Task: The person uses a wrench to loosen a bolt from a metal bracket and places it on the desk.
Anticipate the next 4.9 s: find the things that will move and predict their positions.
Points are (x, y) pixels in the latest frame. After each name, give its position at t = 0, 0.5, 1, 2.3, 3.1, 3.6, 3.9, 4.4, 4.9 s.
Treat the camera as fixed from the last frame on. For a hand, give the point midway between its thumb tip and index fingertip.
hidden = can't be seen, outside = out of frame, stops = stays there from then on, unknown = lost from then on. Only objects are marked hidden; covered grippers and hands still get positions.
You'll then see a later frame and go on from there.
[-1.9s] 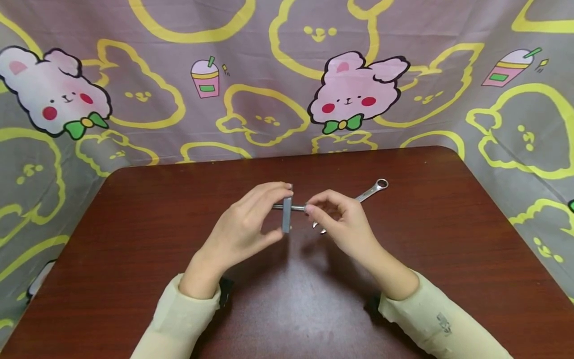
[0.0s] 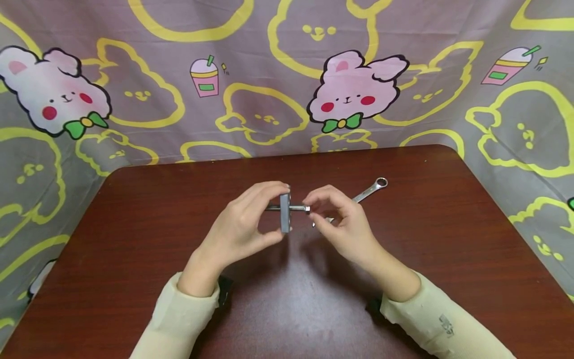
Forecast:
gray metal bracket: (285, 212) (284, 214) (283, 214) (277, 208) (275, 207) (278, 207) stops
silver hex bolt: (294, 207) (293, 209) (292, 208) (285, 204) (284, 203) stops
left hand: (284, 211) (284, 211) (281, 211) (274, 207) (274, 207) stops
right hand: (307, 211) (310, 206) (306, 210) (300, 204) (298, 206) (304, 203) (306, 198) (300, 201) (300, 202)

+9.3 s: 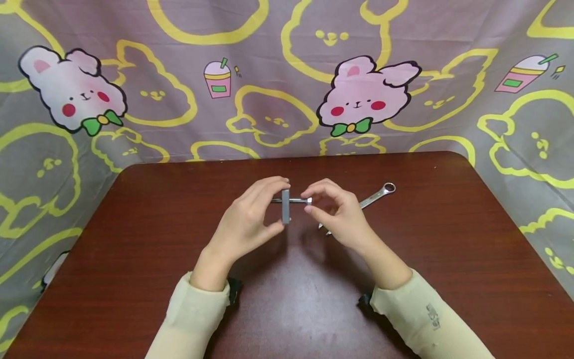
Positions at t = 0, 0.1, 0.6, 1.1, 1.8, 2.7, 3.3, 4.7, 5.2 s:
right hand: (304, 203) (306, 203) (313, 193) (308, 203) (307, 201) (308, 206) (308, 204) (313, 199) (312, 201)

